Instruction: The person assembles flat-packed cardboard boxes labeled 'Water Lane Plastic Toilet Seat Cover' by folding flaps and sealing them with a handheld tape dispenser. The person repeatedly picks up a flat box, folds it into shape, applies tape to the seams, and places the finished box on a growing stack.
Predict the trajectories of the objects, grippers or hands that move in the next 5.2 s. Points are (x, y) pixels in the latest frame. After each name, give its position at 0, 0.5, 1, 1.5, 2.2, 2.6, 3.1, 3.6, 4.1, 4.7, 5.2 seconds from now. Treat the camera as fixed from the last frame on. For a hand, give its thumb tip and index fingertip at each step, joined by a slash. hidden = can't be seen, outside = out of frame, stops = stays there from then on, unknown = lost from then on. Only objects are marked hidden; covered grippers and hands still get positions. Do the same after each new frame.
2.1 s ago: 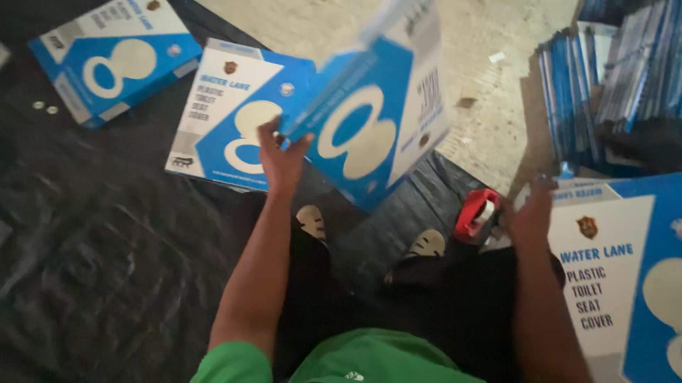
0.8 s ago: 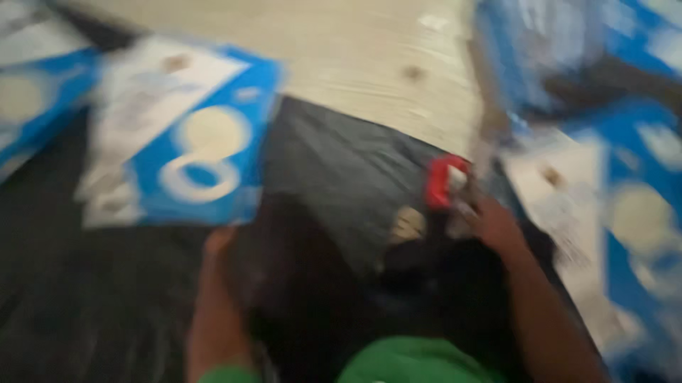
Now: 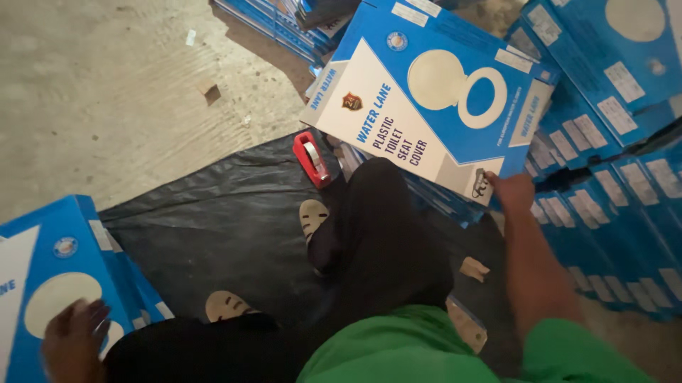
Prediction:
blue and white toilet seat cover box: (432, 101) (451, 73) (65, 249) (38, 185) (93, 308) (63, 355) (62, 348) (44, 349) (16, 357) (28, 294) (51, 212)
left hand: (71, 298)/(69, 296) (143, 287)/(122, 287) (68, 251)/outside outside/(10, 335) (75, 295)/(58, 295) (80, 292)/(69, 301) (76, 289)/(53, 303) (76, 284)/(42, 304) (58, 319)/(67, 318) outside (54, 328)/(28, 351)
right hand: (488, 175)/(506, 181) (538, 134)/(548, 128) (377, 84)/(393, 68) (313, 159)/(310, 139) (251, 152)/(271, 98) (270, 131)/(289, 95) (258, 127)/(295, 97) (244, 135)/(276, 107) (211, 140)/(210, 112) (195, 165)/(225, 118) (273, 106)/(272, 90)

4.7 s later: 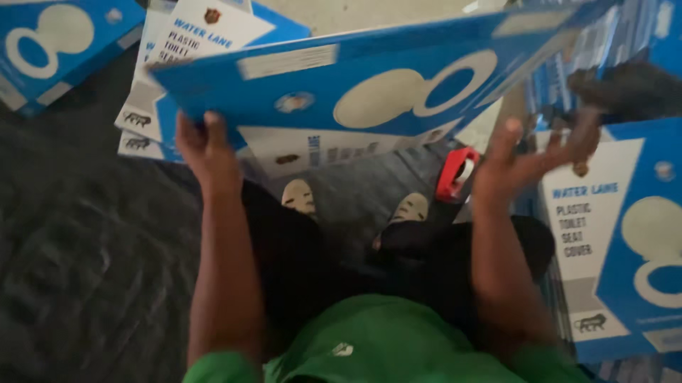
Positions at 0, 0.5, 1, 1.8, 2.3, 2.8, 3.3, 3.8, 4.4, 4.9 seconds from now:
blue and white toilet seat cover box: (368, 96) (463, 76) (394, 157) (392, 171) (384, 169) (395, 169) (391, 176) (397, 182) (431, 183) (400, 160)
left hand: (221, 108)/(221, 108) (268, 108)/(237, 102) (300, 103)/(273, 95) (303, 119)/(274, 105) (347, 152)/(307, 120) (397, 178)/(402, 145) (379, 163)/(376, 163) (398, 192)/(394, 194) (401, 272)/(388, 270) (371, 214)/(355, 187)
right hand: (507, 128)/(574, 126) (546, 138)/(555, 126) (490, 155)/(524, 136) (474, 165)/(481, 159) (420, 157)/(415, 149) (422, 143)/(416, 137) (419, 177)/(421, 172) (402, 176)/(407, 179) (395, 135)/(397, 124) (396, 178)/(385, 148)

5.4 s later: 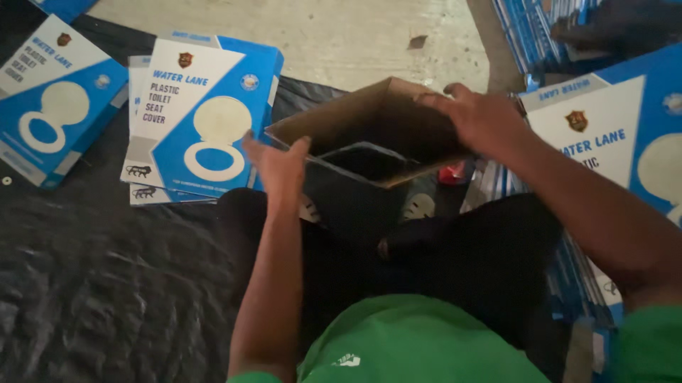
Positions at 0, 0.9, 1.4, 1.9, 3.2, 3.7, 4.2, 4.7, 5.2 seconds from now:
blue and white toilet seat cover box: (378, 136) (384, 138) (386, 132) (381, 136) (374, 150) (376, 154) stops
left hand: (309, 136)/(249, 123) (279, 142)/(269, 116) (290, 142)/(277, 107) (295, 132)/(289, 119) (317, 170)/(290, 162) (291, 164)/(252, 138) (291, 165)/(258, 129) (291, 174)/(276, 157) (274, 154)/(256, 155)
right hand: (460, 113)/(426, 97) (467, 122)/(448, 111) (475, 127)/(463, 90) (457, 128)/(461, 100) (462, 149)/(466, 128) (448, 164)/(473, 133) (436, 151)/(479, 121) (458, 157)/(474, 135) (465, 142)/(471, 130)

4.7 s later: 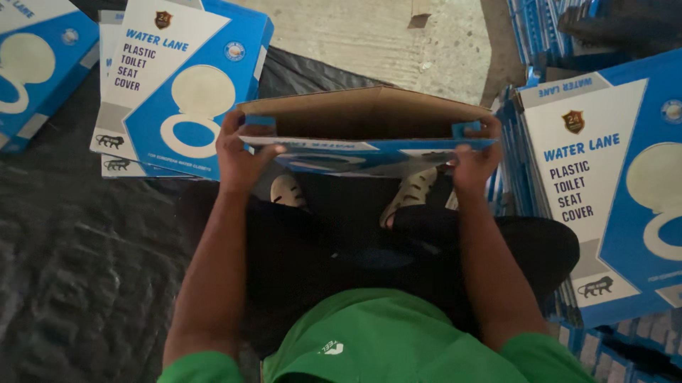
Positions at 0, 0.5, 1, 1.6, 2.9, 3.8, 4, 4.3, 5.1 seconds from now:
blue and white toilet seat cover box: (364, 136) (368, 135) (362, 134) (366, 130) (364, 140) (357, 134) (346, 132) (352, 131) (355, 132)
left hand: (282, 150)/(267, 131) (264, 128)/(246, 128) (288, 117)/(245, 106) (281, 118)/(250, 102) (370, 154)/(388, 103) (376, 134)/(383, 109) (370, 141)/(384, 109) (313, 152)/(311, 99) (378, 147)/(379, 105)
right hand: (460, 143)/(479, 120) (468, 128)/(476, 115) (458, 131)/(478, 115) (450, 122)/(462, 106) (444, 123)/(459, 109) (433, 118)/(468, 83) (426, 134)/(414, 105) (414, 150)/(415, 106) (401, 143)/(399, 103)

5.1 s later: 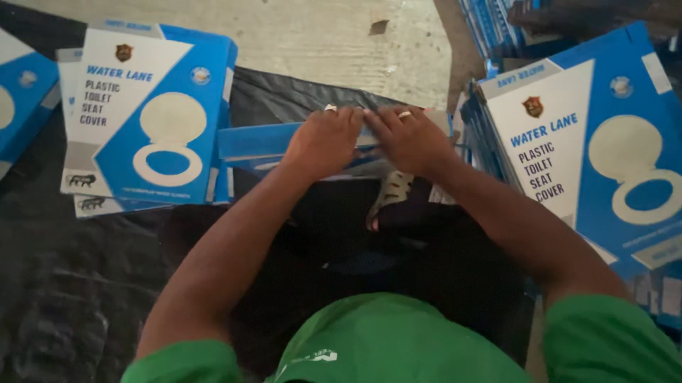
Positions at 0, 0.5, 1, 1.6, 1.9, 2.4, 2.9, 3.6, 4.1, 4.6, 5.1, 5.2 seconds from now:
blue and white toilet seat cover box: (336, 144) (339, 140) (340, 148) (338, 138) (336, 142) (327, 137) (330, 134) (343, 132) (328, 131) (357, 124) (354, 127) (352, 129)
left hand: (360, 156)/(355, 116) (376, 157)/(374, 104) (379, 150)/(374, 115) (383, 141)/(376, 105) (375, 134)/(376, 110) (266, 157)/(249, 111) (279, 146)/(265, 100) (346, 132)/(362, 100) (364, 127)/(389, 101) (378, 142)/(398, 115) (371, 146)/(391, 117) (371, 146)/(390, 117)
right hand: (381, 149)/(374, 112) (457, 105)/(442, 85) (463, 89)/(446, 67) (427, 108)/(436, 78) (404, 149)/(406, 102) (386, 142)/(389, 103) (364, 138)/(363, 95) (397, 132)/(406, 85) (447, 118)/(453, 91) (420, 159)/(419, 164) (412, 152)/(426, 149) (414, 154)/(427, 147)

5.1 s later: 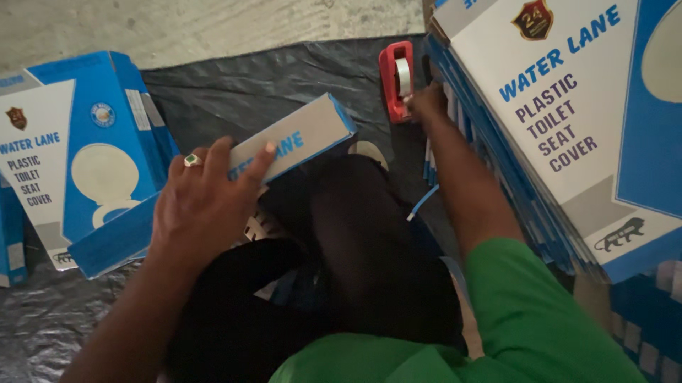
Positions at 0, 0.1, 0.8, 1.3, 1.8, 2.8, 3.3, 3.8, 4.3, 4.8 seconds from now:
blue and white toilet seat cover box: (218, 186) (216, 190) (215, 180) (223, 169) (213, 177) (207, 199) (205, 204) (217, 182) (214, 182) (210, 174)
strip of clear tape: hidden hidden (415, 113) (418, 109) (434, 140) (342, 114) (368, 100) (343, 107) (329, 104) hidden
left hand: (262, 192)/(270, 148) (261, 193)/(269, 147) (250, 188)/(261, 141) (244, 187)/(251, 136) (255, 179)/(269, 135) (246, 180)/(273, 145) (251, 182)/(277, 144) (241, 175)/(271, 141) (247, 176)/(267, 139) (221, 191)/(187, 139)
right hand: (405, 100)/(424, 89) (407, 103)/(424, 85) (418, 117)/(421, 114) (420, 115)/(418, 117) (441, 127)/(433, 132) (354, 126)/(357, 134) (365, 115)/(388, 113) (345, 116)/(359, 70) (314, 103)/(317, 68) (295, 132)/(254, 96)

